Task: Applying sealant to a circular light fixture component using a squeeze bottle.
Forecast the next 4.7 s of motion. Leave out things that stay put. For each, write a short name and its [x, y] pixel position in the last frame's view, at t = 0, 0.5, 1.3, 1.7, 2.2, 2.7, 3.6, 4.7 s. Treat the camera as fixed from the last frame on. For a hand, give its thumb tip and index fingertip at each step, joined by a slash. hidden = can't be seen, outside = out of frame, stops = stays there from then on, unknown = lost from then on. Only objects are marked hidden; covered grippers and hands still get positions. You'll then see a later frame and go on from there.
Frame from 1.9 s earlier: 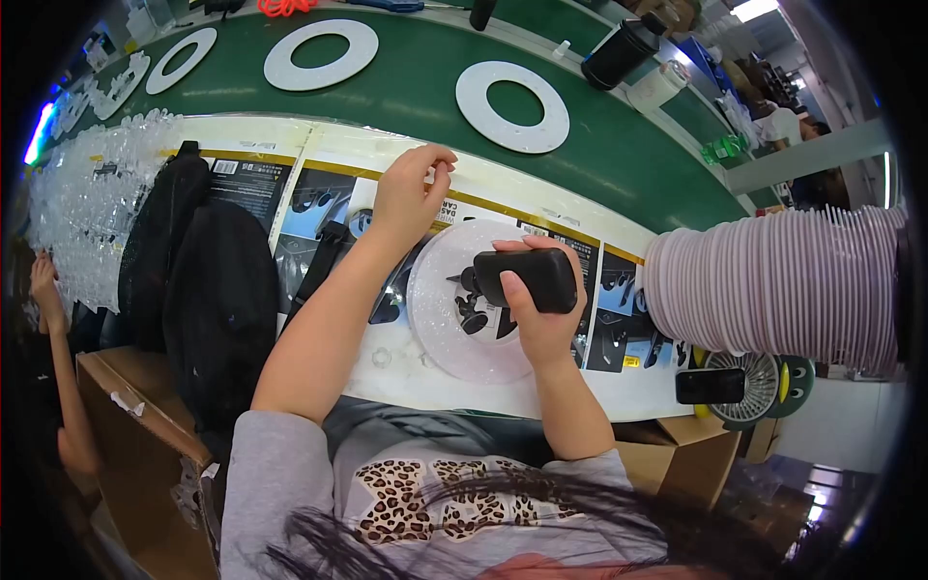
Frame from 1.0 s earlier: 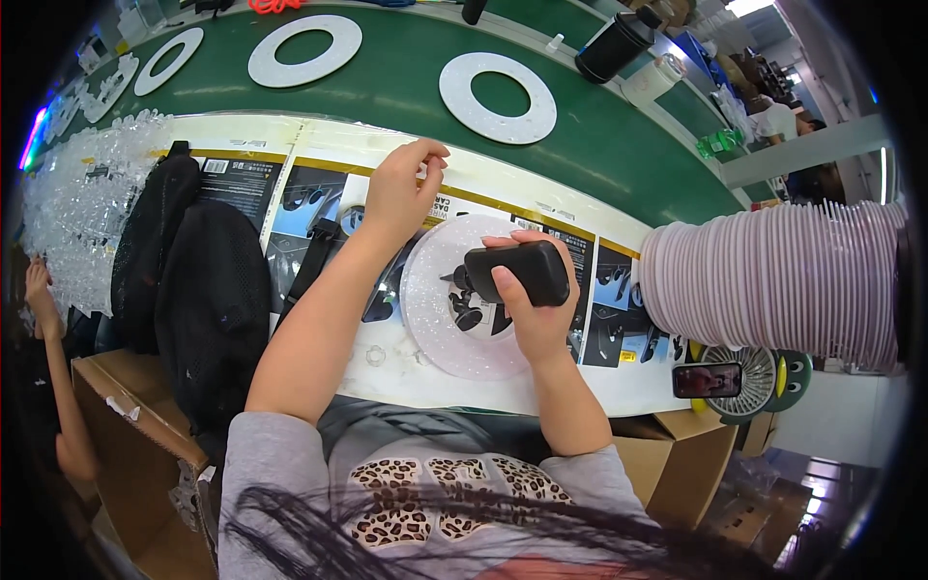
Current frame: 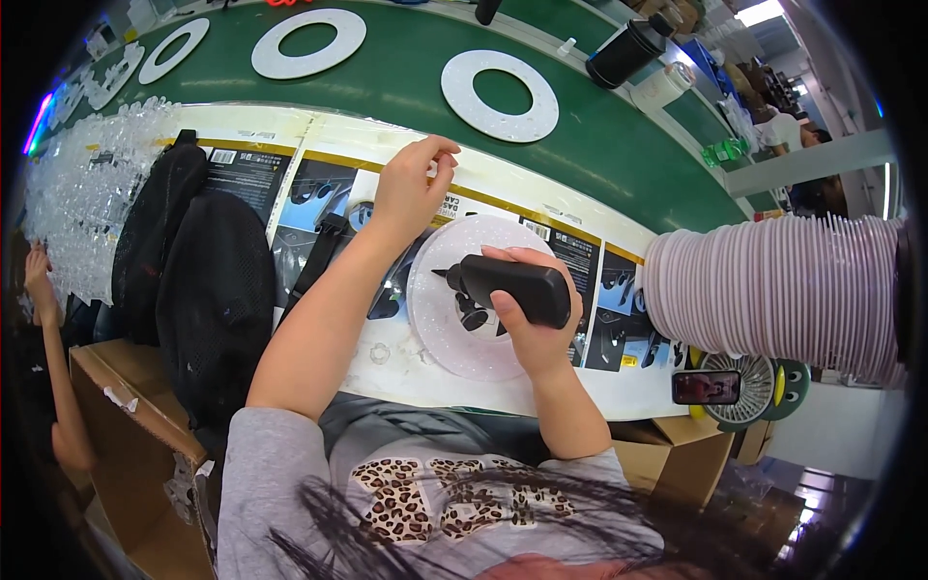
black squeeze bottle: [513, 289] [499, 284] [496, 284] [511, 302] [495, 307] [494, 309] [498, 308] [516, 304]
right hand: [484, 293]/[511, 247] [476, 290]/[493, 251] [472, 290]/[489, 251] [493, 307]/[508, 264] [471, 321]/[476, 280] [464, 323]/[471, 282] [469, 324]/[475, 284] [491, 315]/[500, 274]

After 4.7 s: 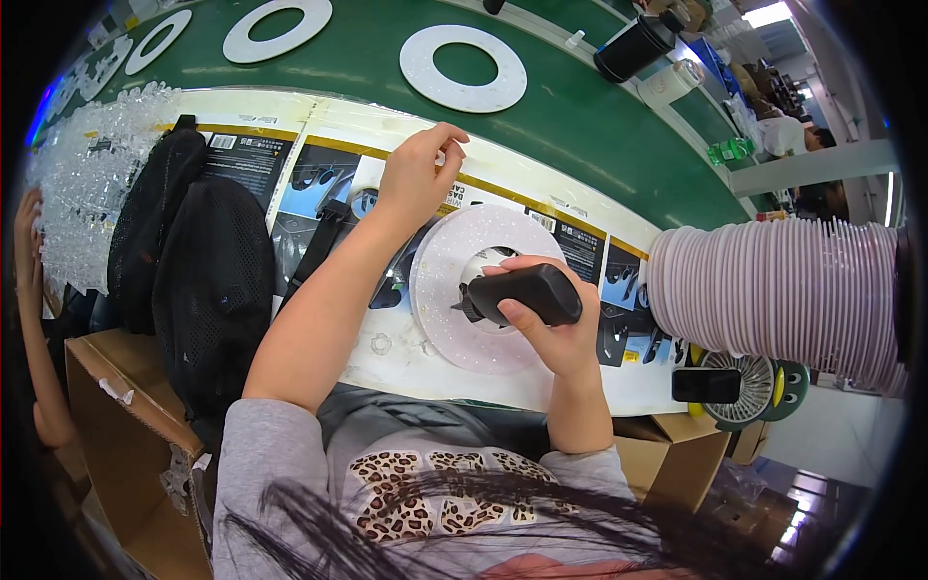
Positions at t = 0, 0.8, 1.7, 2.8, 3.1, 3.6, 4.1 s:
black squeeze bottle: [522, 296] [517, 299] [556, 351] [579, 359] [578, 363] stops
right hand: [496, 306]/[506, 265] [492, 311]/[500, 270] [537, 352]/[555, 316] [566, 359]/[587, 324] [569, 363]/[588, 328] unknown

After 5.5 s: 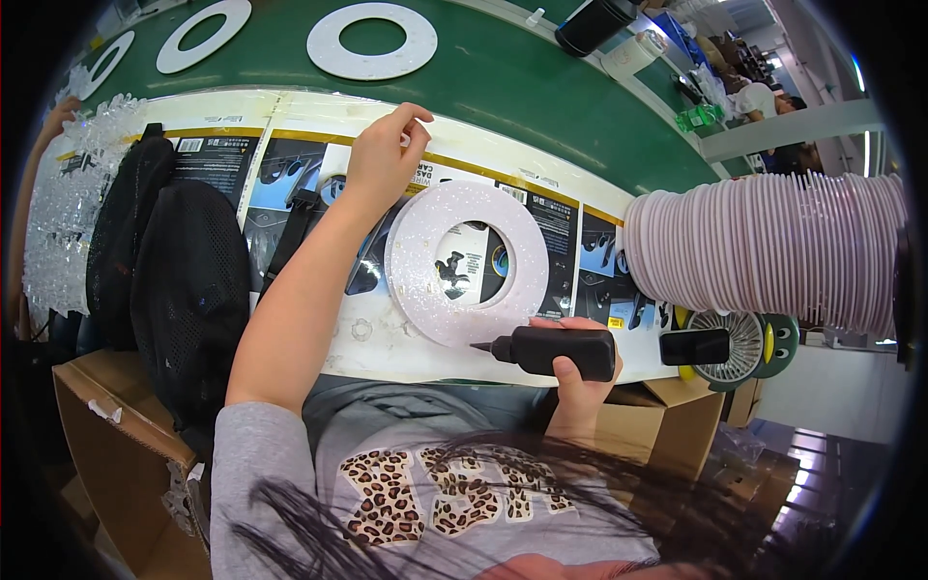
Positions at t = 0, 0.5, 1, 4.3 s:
black squeeze bottle: [558, 352] [532, 348] [531, 348] [592, 318]
right hand: [546, 359]/[559, 319] [519, 355]/[533, 317] [516, 357]/[528, 318] [595, 315]/[602, 287]

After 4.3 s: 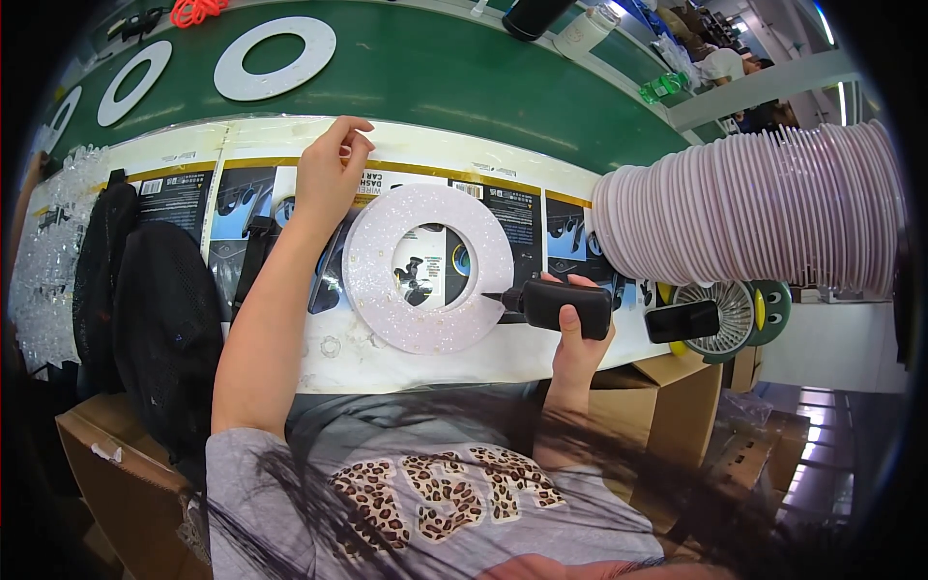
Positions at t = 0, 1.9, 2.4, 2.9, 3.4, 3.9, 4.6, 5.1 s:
black squeeze bottle: [563, 307] [584, 326] [572, 328] [571, 326] [580, 303] [570, 266] [567, 270] [589, 253]
white ring-shaped light plate: [431, 267] [431, 267] [431, 267] [431, 267] [431, 267] [427, 264] [459, 72] [459, 72]
right hand: [564, 305]/[571, 274] [587, 320]/[591, 294] [571, 325]/[577, 299] [571, 323]/[575, 297] [604, 293]/[586, 275] [590, 271]/[571, 246] [589, 274]/[572, 249] [608, 240]/[591, 224]

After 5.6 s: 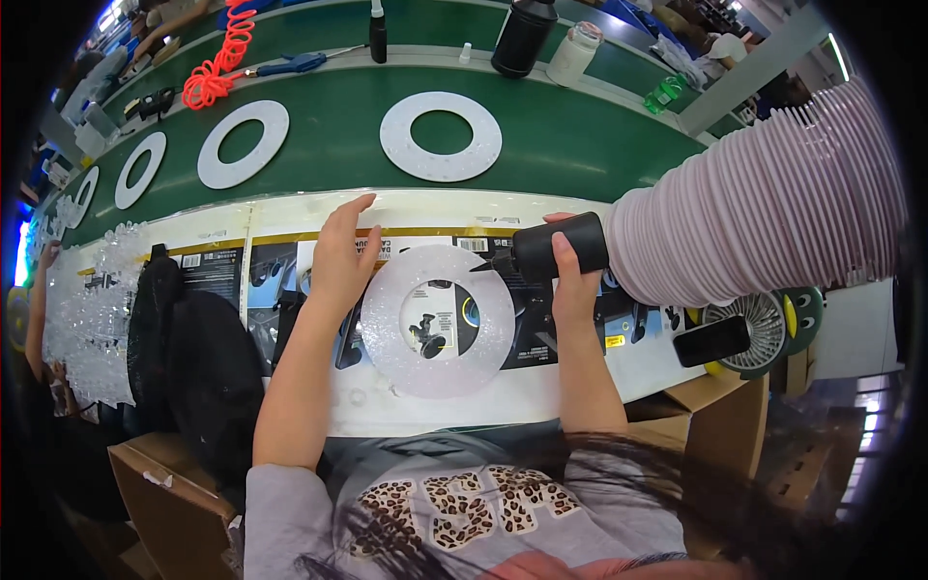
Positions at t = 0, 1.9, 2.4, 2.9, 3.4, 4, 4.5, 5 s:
black squeeze bottle: [557, 248] [530, 260] [527, 260] [529, 260] [554, 251] stops
right hand: [552, 238]/[551, 220] [510, 260]/[516, 243] [507, 259]/[513, 240] [508, 256]/[516, 239] [539, 242]/[543, 231] [534, 242]/[536, 233] stops

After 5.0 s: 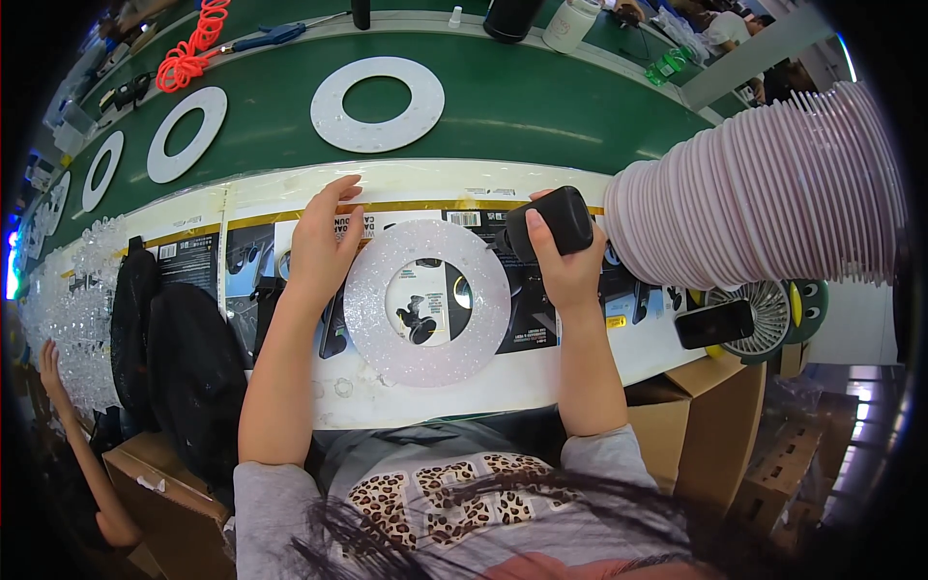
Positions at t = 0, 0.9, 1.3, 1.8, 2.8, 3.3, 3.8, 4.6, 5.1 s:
black squeeze bottle: [548, 226] [557, 238] [554, 237] [554, 234] [538, 244] [538, 243] [557, 232] [516, 230] [505, 228]
right hand: [528, 216]/[534, 206] [534, 229]/[546, 219] [532, 228]/[543, 214] [532, 225]/[543, 214] [516, 238]/[523, 229] [517, 235]/[523, 229] [559, 216]/[553, 207] [509, 229]/[519, 214] [498, 227]/[504, 215]

